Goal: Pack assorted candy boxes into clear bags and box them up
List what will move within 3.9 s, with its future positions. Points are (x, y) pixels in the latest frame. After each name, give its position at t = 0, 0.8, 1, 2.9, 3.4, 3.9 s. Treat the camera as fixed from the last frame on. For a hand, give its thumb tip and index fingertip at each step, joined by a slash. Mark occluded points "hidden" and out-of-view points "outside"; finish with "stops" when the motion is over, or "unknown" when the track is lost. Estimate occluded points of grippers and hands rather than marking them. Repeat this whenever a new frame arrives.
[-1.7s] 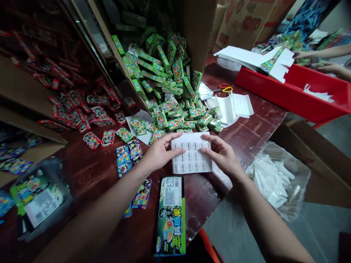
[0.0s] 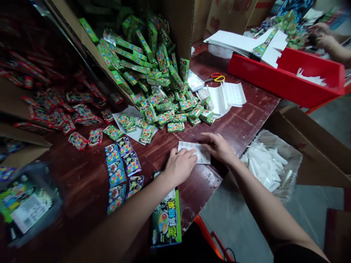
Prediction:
white sticker sheet: (195, 153) (192, 160) stops
clear bag with printed card: (166, 213) (167, 233) (163, 243) hidden hidden outside
left hand: (195, 161)/(197, 161) (163, 198)/(163, 191) (165, 204)/(166, 195) unknown
right hand: (204, 145)/(202, 136) (177, 186)/(173, 161) (170, 199)/(162, 173) unknown

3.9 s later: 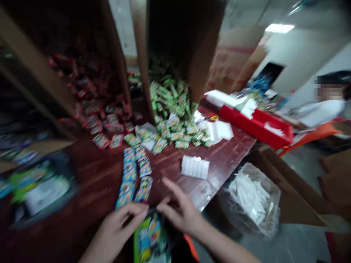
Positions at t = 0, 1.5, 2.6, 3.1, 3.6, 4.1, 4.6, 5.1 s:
clear bag with printed card: (152, 240) outside hidden hidden hidden hidden hidden hidden
clear bag with printed card: (38, 188) (38, 188) (74, 250) (110, 260) (96, 255) outside outside (110, 246)
blue candy boxes: (126, 194) (126, 194) (126, 194) (126, 194) (126, 194) (126, 194) (127, 198) (145, 228)
purple candy boxes: (144, 188) (144, 188) (144, 188) (144, 188) (144, 188) (141, 197) (139, 197) (154, 224)
right hand: (160, 215)/(163, 182) (69, 253)/(76, 244) outside (117, 227)/(124, 221) (98, 229)/(102, 228) (136, 215)/(140, 184) (130, 214)/(130, 188) (148, 246)/(138, 212)

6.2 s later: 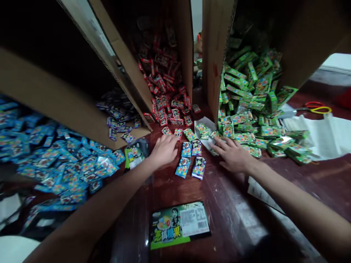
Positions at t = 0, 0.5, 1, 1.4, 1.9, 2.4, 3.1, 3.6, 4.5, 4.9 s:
clear bag with printed card: (179, 224) (179, 224) (179, 224) (179, 224) (179, 224) (179, 224) (193, 224) (198, 218) (229, 241) (236, 245)
red candy boxes: (178, 134) (181, 135) (223, 200) (226, 202) (234, 212) (237, 217) (221, 226) hidden hidden hidden
green candy boxes: (217, 139) (241, 196) (252, 217) (267, 224) (260, 235) (255, 228) (235, 230) (231, 223) hidden hidden
left hand: (175, 152)/(179, 140) (188, 146)/(188, 127) (231, 189)/(229, 197) (235, 214)/(237, 190) (234, 224)/(244, 190) (230, 243)/(234, 194) (204, 247)/(209, 209) (206, 239)/(212, 205) (218, 201)/(219, 200) (230, 205)/(230, 205)
right hand: (220, 160)/(211, 145) (237, 193)/(237, 185) (256, 236)/(246, 197) (273, 247)/(274, 231) (256, 256)/(251, 202) (247, 242)/(246, 203) outside/(228, 208) (238, 245)/(225, 210) (243, 220)/(239, 209) (249, 218)/(245, 216)

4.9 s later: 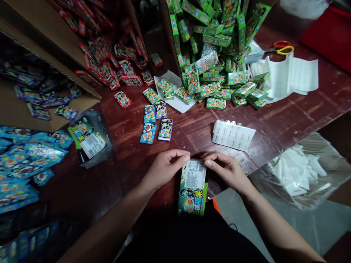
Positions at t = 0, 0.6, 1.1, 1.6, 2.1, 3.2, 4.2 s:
clear bag with printed card: (193, 187) (216, 180) (231, 182) (239, 182) (205, 204) (163, 218) (156, 224)
left hand: (190, 159)/(191, 159) (203, 166)/(203, 163) (220, 160)/(219, 158) (211, 164)/(215, 160) (201, 177)/(202, 167) (171, 189)/(165, 168) (163, 178)/(163, 176)
right hand: (205, 165)/(203, 163) (221, 170)/(215, 168) (235, 123)/(232, 123) (239, 160)/(229, 140) (211, 170)/(209, 151) (188, 183)/(184, 154) (177, 179)/(186, 145)

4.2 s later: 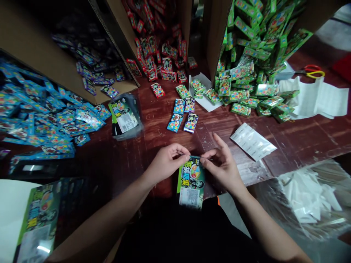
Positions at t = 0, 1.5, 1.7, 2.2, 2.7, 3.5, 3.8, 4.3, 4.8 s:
clear bag with printed card: (191, 183) (169, 185) (76, 208) (5, 238) (29, 194) stops
clear bag with printed card: (123, 116) (123, 116) (123, 116) (122, 121) (171, 165) (181, 163) (172, 160) stops
blue candy boxes: (175, 123) (175, 123) (175, 123) (175, 123) (175, 123) (175, 123) (175, 123) (176, 122) (192, 131)
purple candy boxes: (191, 123) (191, 123) (191, 123) (191, 123) (191, 123) (191, 123) (191, 123) (202, 132) (203, 133)
left hand: (191, 156)/(189, 155) (146, 178)/(142, 164) outside (54, 213)/(34, 199) (175, 153)/(176, 149) (183, 157)/(180, 157) (161, 128)/(161, 117) (172, 130)/(181, 115) (191, 142)/(200, 118)
right hand: (204, 159)/(215, 133) (168, 158)/(166, 154) (66, 164)/(74, 163) (126, 147)/(123, 137) (177, 152)/(174, 137) (187, 160)/(188, 152) (189, 137)/(195, 115) (200, 141)/(203, 118) (198, 145)/(202, 115)

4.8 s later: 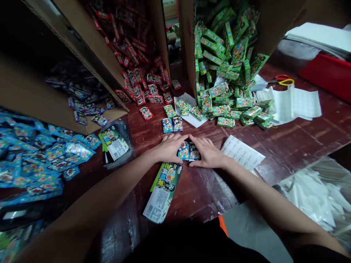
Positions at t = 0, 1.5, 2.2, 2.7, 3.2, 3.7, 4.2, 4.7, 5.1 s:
clear bag with printed card: (163, 191) (168, 176) (168, 178) (167, 178) (169, 178) (162, 176) stops
blue candy boxes: (184, 150) (193, 175) (190, 175) hidden hidden hidden hidden hidden hidden
purple candy boxes: (194, 151) (201, 178) (199, 173) (194, 173) (191, 176) hidden hidden hidden hidden
red candy boxes: (146, 113) (146, 113) (146, 113) (146, 113) (146, 113) (146, 113) (151, 113) (203, 157) (209, 161)
green candy boxes: (183, 107) (183, 107) (183, 107) (183, 107) (183, 107) (183, 107) (180, 110) (222, 168) (226, 167)
left hand: (183, 162)/(189, 137) (172, 189)/(175, 164) (173, 191)/(175, 166) (172, 190)/(174, 165) (173, 193)/(175, 164) (156, 142)/(155, 130) (154, 120)/(150, 105) (203, 167)/(206, 146) (207, 171)/(213, 148)
right hand: (190, 165)/(189, 135) (197, 187)/(193, 160) (201, 193)/(194, 157) (201, 183)/(192, 164) (196, 187)/(187, 163) (181, 125)/(178, 114) (182, 120)/(176, 100) (226, 184)/(227, 158) (226, 179)/(226, 155)

